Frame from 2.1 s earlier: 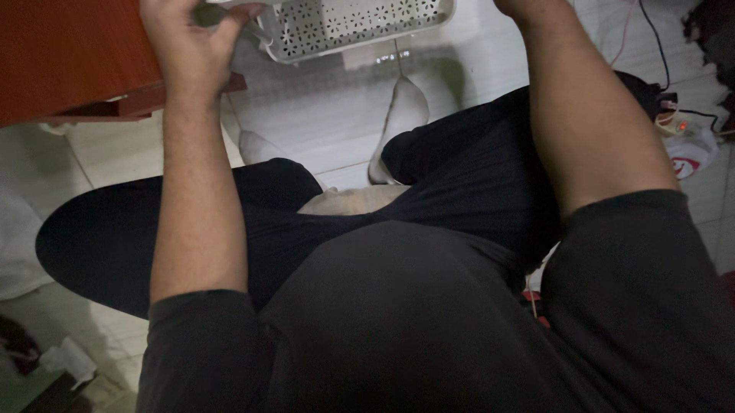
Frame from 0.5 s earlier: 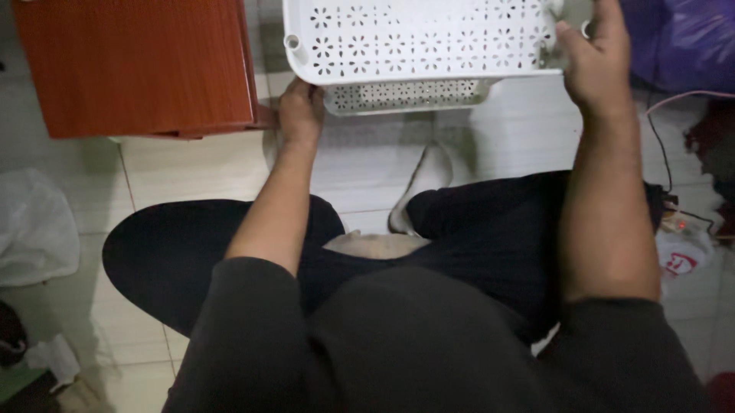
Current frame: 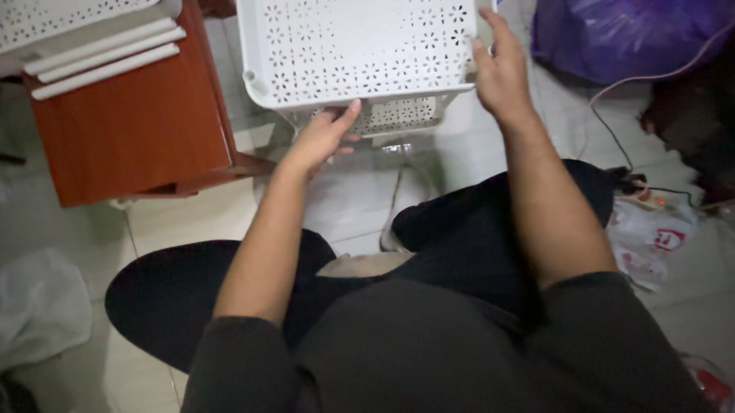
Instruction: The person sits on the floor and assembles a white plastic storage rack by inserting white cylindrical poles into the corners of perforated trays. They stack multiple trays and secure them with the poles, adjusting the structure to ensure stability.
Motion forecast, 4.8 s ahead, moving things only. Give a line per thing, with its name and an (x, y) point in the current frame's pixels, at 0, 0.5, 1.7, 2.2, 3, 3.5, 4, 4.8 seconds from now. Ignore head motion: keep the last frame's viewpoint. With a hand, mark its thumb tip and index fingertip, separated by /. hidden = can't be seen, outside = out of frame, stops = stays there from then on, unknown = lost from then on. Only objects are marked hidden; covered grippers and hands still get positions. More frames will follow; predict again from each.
white tiered plastic rack: (362, 48) (373, 40) (350, 71) (329, 77) (357, 70) (351, 64) (372, 68) (350, 70)
left hand: (356, 111)/(350, 111) (369, 88)/(320, 63) (282, 108)/(251, 45) (263, 124)/(239, 78) (314, 94)/(301, 92) (278, 73)/(273, 65) (296, 72)/(283, 53) (275, 81)/(287, 74)
right hand: (479, 47)/(485, 13) (432, 112)/(452, 99) (439, 112)/(438, 104) (439, 107)/(409, 100) (452, 84)/(449, 52) (424, 80)/(425, 66) (394, 117)/(377, 77) (400, 104)/(399, 93)

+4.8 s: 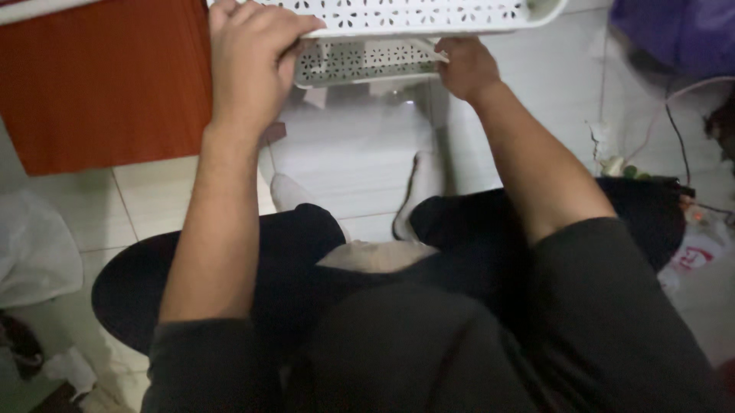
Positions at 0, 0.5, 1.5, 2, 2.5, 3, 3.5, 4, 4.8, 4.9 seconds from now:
white tiered plastic rack: (390, 23) outside outside outside outside outside outside outside outside outside
white plastic pole: (427, 48) (449, 48) (496, 46) (480, 30) (466, 34) (466, 27) (465, 24) (463, 26) (454, 32) (453, 32)
left hand: (297, 41)/(313, 32) (307, 37)/(321, 31) (471, 48)/outside (467, 46)/outside (481, 43)/outside (489, 38)/outside (497, 30)/outside (496, 27)/outside (487, 26)/outside (483, 29)/(525, 4)
right hand: (441, 66)/(441, 52) (428, 52)/(424, 35) (473, 75)/(476, 66) (466, 53)/(469, 42) (457, 55)/(459, 43) stops

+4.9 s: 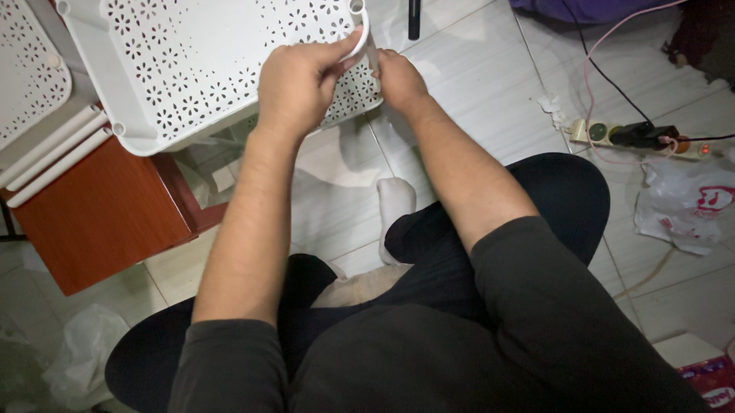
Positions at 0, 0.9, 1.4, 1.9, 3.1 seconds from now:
white tiered plastic rack: (212, 60) (265, 56) (260, 41) (264, 46) (259, 55)
white plastic pole: (372, 54) (232, 221) stops
left hand: (342, 61)/(362, 31) (185, 113)/(147, 89) (194, 123)/(163, 102) (277, 130)/(213, 108) (215, 123)/(178, 90)
right hand: (376, 74)/(376, 65) outside outside (342, 109)/(360, 67) (338, 148)/(329, 147)

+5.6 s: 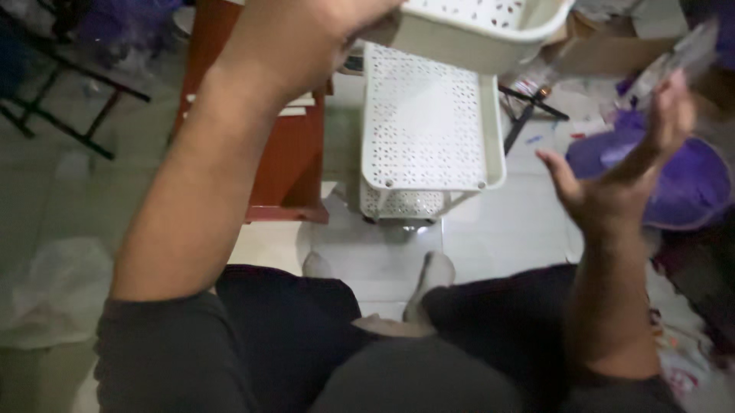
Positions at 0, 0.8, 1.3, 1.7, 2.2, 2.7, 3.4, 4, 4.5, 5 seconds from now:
stack of white perforated trays: (459, 25) (567, 116) (521, 120) (471, 139) (438, 140) (429, 146) (421, 139) (410, 125) (419, 122) (418, 125)
white plastic pole: (289, 111) (289, 111) (289, 111) (289, 111) (289, 111) (289, 111) (289, 111) (289, 111) (244, 115) (224, 126)
left hand: (367, 20)/(390, 20) (470, 108)/(473, 58) (335, 69)/(322, 22) (335, 82)/(343, 71) (332, 92)/(340, 102) (331, 93)/(340, 96) (443, 189)/(453, 151) (445, 165)/(429, 144) (273, 114)/(268, 100) (262, 129)/(260, 121)
right hand: (534, 155)/(642, 107) (604, 135)/(690, 112) (675, 115)/(702, 66) (607, 82)/(603, 68) (534, 95)/(537, 117) (527, 100)/(531, 110) (529, 90)/(537, 79) (426, 109)/(412, 83) (421, 105)/(427, 94) (416, 109)/(421, 99)

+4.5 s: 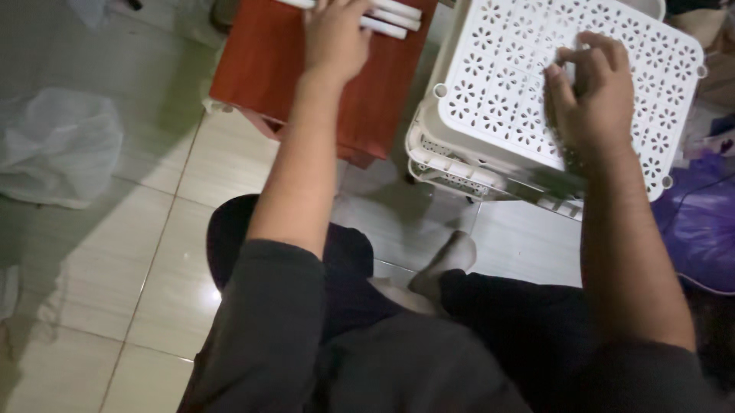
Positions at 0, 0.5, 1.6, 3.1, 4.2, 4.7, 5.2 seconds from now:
stack of white perforated trays: (563, 98) (553, 100) (558, 108) (549, 104) (558, 88) (558, 87) (562, 99)
white plastic pole: (370, 23) (325, 29) (491, 50) (481, 58) (494, 45) stops
left hand: (369, 30)/(370, 10) (348, 45)/(349, 33) outside (444, 35)/(441, 27) outside outside outside
right hand: (553, 75)/(566, 63) (545, 77)/(556, 67) (546, 76)/(555, 62) (539, 78)/(546, 60) (534, 85)/(542, 66) (533, 87)/(543, 66) (537, 91)/(545, 70)

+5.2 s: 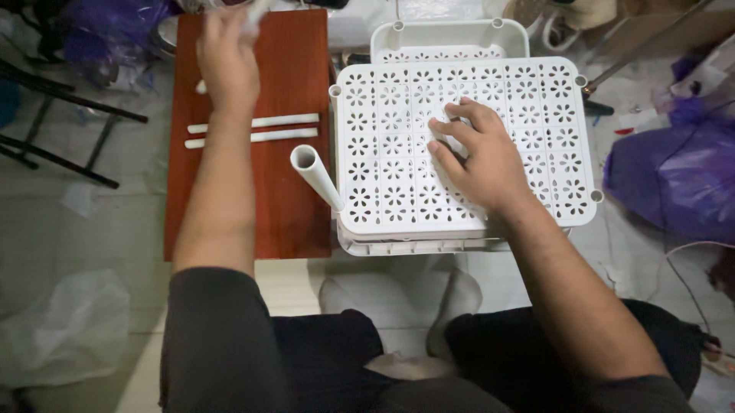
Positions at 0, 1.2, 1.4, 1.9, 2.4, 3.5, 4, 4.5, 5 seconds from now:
stack of white perforated trays: (462, 147) (464, 151) (464, 150) (466, 149) (464, 149) (471, 153) (460, 156) (480, 161) (469, 169)
white plastic pole: (239, 37) (336, 56) (334, 58) (327, 60) (328, 59) hidden (353, 78) stops
white plastic pole: (258, 137) (258, 137) (258, 137) (258, 137) (258, 137) (282, 179) (533, 276) (537, 205) (720, 222)
left hand: (247, 37)/(244, 16) (336, 64)/(337, 39) (337, 77)/(336, 53) (337, 80)/(331, 58) (340, 83)/(332, 59) (244, 184)/(246, 176) (455, 219)/(459, 213) (427, 141)/(427, 134) (494, 238)/(511, 200)
right hand: (434, 148)/(434, 128) (433, 149)/(433, 130) (433, 149)/(433, 129) (433, 147)/(434, 128) (432, 147)/(433, 128) (446, 133)/(449, 117) (444, 139)/(444, 111) (482, 198)/(478, 177) (619, 149)/(601, 146)

